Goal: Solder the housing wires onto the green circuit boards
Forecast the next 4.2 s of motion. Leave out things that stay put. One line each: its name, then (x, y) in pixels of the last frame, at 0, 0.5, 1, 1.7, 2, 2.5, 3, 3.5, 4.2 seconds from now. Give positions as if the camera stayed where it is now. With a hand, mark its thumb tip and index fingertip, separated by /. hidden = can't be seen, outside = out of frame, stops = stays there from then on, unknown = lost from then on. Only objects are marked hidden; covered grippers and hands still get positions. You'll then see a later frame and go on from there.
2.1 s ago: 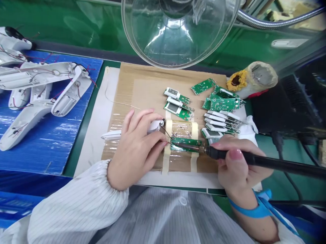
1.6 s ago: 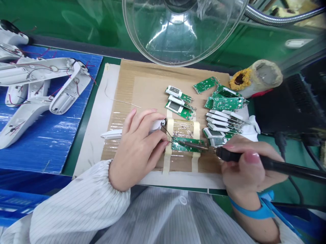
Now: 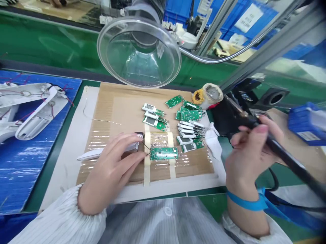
black soldering iron: (262, 134) (227, 149) (197, 155) (185, 170) (180, 178) (176, 178) (189, 179) (189, 182) (215, 189)
white plastic housing with wires: (108, 150) (112, 146) (112, 146) (116, 148) (151, 175) (156, 180) (157, 185) (156, 188) (154, 187)
left hand: (137, 156)/(147, 154) (144, 150)/(145, 150) (143, 149)/(145, 153) (129, 160)/(134, 156) (147, 214)/(149, 173) (163, 181)/(161, 183) (158, 172)/(163, 174) (160, 171)/(164, 170) (158, 160)/(159, 165)
right hand: (260, 126)/(259, 116) (232, 142)/(213, 137) (187, 150)/(179, 149) (172, 168)/(168, 153) (158, 200)/(167, 158) (153, 197)/(166, 160) (165, 176)/(176, 161) (172, 172)/(174, 163) (206, 184)/(199, 174)

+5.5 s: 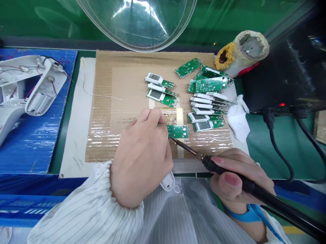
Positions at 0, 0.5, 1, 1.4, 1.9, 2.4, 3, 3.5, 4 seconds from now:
black soldering iron: (237, 178) (241, 177) (234, 173) (240, 171) (237, 134) (217, 138) (194, 142) (193, 131) hidden
white plastic housing with wires: (162, 167) (160, 166) (161, 165) (162, 165) (134, 185) outside stops
green circuit board: (173, 131) (173, 131) (173, 131) (173, 131) (165, 149) hidden hidden hidden hidden
white plastic housing with wires: (46, 87) (46, 87) (46, 87) (46, 87) (46, 87) (45, 88) (136, 155) (136, 163) (137, 165)
green circuit board: (209, 125) (209, 125) (209, 125) (209, 125) (206, 124) (189, 128) (168, 132) (164, 131) (164, 131)
left hand: (165, 137)/(162, 148) (167, 146)/(171, 147) (165, 139)/(166, 143) (166, 138)/(165, 144) (130, 140)/(149, 134) (41, 78)/(33, 86) (132, 111)/(136, 117) (150, 126)/(158, 125) (150, 128)/(152, 133)
right hand: (224, 175)/(216, 160) (236, 173)/(229, 160) (214, 163)/(206, 153) (227, 169)/(224, 151) (219, 127)/(218, 108) unknown

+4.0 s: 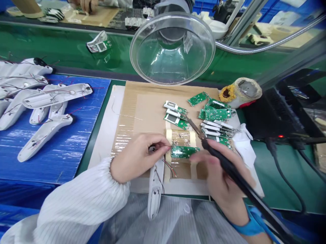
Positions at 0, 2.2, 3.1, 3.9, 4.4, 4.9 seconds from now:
black soldering iron: hidden (208, 164) (250, 158) (226, 163) (236, 163) (236, 168)
white plastic housing with wires: (156, 183) (152, 179) (136, 137) (135, 143) (135, 143) (137, 140)
left hand: (170, 149)/(172, 153) (169, 146)/(167, 150) (165, 147)/(168, 148) (167, 147)/(168, 149) (166, 148)/(168, 150) (166, 150)/(170, 151)

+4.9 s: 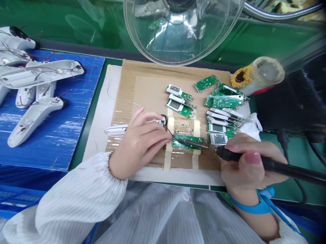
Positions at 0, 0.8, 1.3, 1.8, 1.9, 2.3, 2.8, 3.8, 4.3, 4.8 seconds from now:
black soldering iron: (249, 160) (239, 162) (234, 156) (248, 158) (240, 162) (218, 171) (205, 177) (226, 177) (265, 190) (263, 187)
white plastic housing with wires: (134, 127) (133, 128) (134, 125) (137, 128) (137, 129) (140, 132) (173, 157) (172, 175) (176, 175) (177, 174)
left hand: (167, 139)/(171, 139) (167, 140)/(168, 142) (169, 135)/(167, 142) (169, 132)/(164, 139) (171, 132)/(166, 139) (139, 161)/(149, 140) (179, 166)/(176, 168) (181, 161)/(188, 163) (183, 149)/(184, 153) (183, 149)/(182, 153)
right hand: (246, 150)/(232, 149) (233, 149)/(218, 150) (229, 146)/(217, 148) (245, 149)/(228, 146) unknown

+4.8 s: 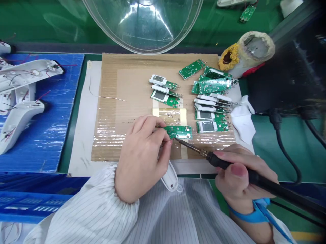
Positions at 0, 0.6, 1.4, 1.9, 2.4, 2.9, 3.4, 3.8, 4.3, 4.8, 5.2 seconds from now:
black soldering iron: (244, 170) (241, 168) (232, 147) (206, 146) (186, 148) (188, 151) (224, 154) (216, 156) (216, 149) (228, 144) (227, 147)
white plastic housing with wires: (164, 165) (164, 167) (44, 80) outside stops
green circuit board: (178, 132) (178, 132) (83, 68) outside stops
white plastic housing with wires: (16, 123) (16, 123) (7, 110) (1, 102) (59, 147) (138, 162) (126, 150) (125, 154) (123, 155) (122, 154) (123, 142)
green circuit board: (212, 126) (212, 126) (209, 124) (178, 137) (171, 134) (171, 132) (174, 132) stops
left hand: (168, 139)/(168, 144) (167, 140)/(168, 145) (2, 25)/(40, 24) (45, 100)/(41, 98) (84, 102)/(87, 106) (149, 121)/(156, 122) (154, 128)/(155, 134) (155, 127)/(154, 133) (155, 127)/(152, 132) (154, 123)/(155, 128) (144, 145)/(145, 134)

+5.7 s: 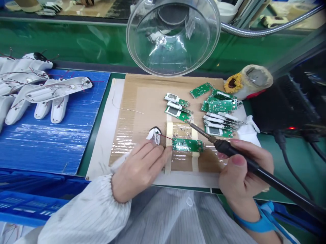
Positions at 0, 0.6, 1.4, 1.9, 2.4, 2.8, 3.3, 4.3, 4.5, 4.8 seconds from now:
black soldering iron: (244, 161) (231, 155) (263, 145) outside (304, 117) (241, 159) (231, 157) (230, 158) (229, 159) (234, 164)
white plastic housing with wires: (139, 149) (137, 134) (136, 135) (135, 133) (136, 135) (136, 138) stops
left hand: (163, 157)/(173, 148) (167, 141)/(169, 143) (165, 145)/(169, 142) (153, 144)/(167, 142) (163, 144)/(170, 144) (166, 145)/(170, 147) (165, 146)/(169, 147) (167, 145)/(168, 147) stops
right hand: (231, 155)/(233, 141) (229, 147)/(214, 147) (286, 138)/(252, 138) outside (299, 113)/(309, 100) (228, 150)/(219, 149) (217, 150)/(211, 148) (214, 152)/(208, 149) (214, 154)/(207, 151) (222, 157)/(215, 152)

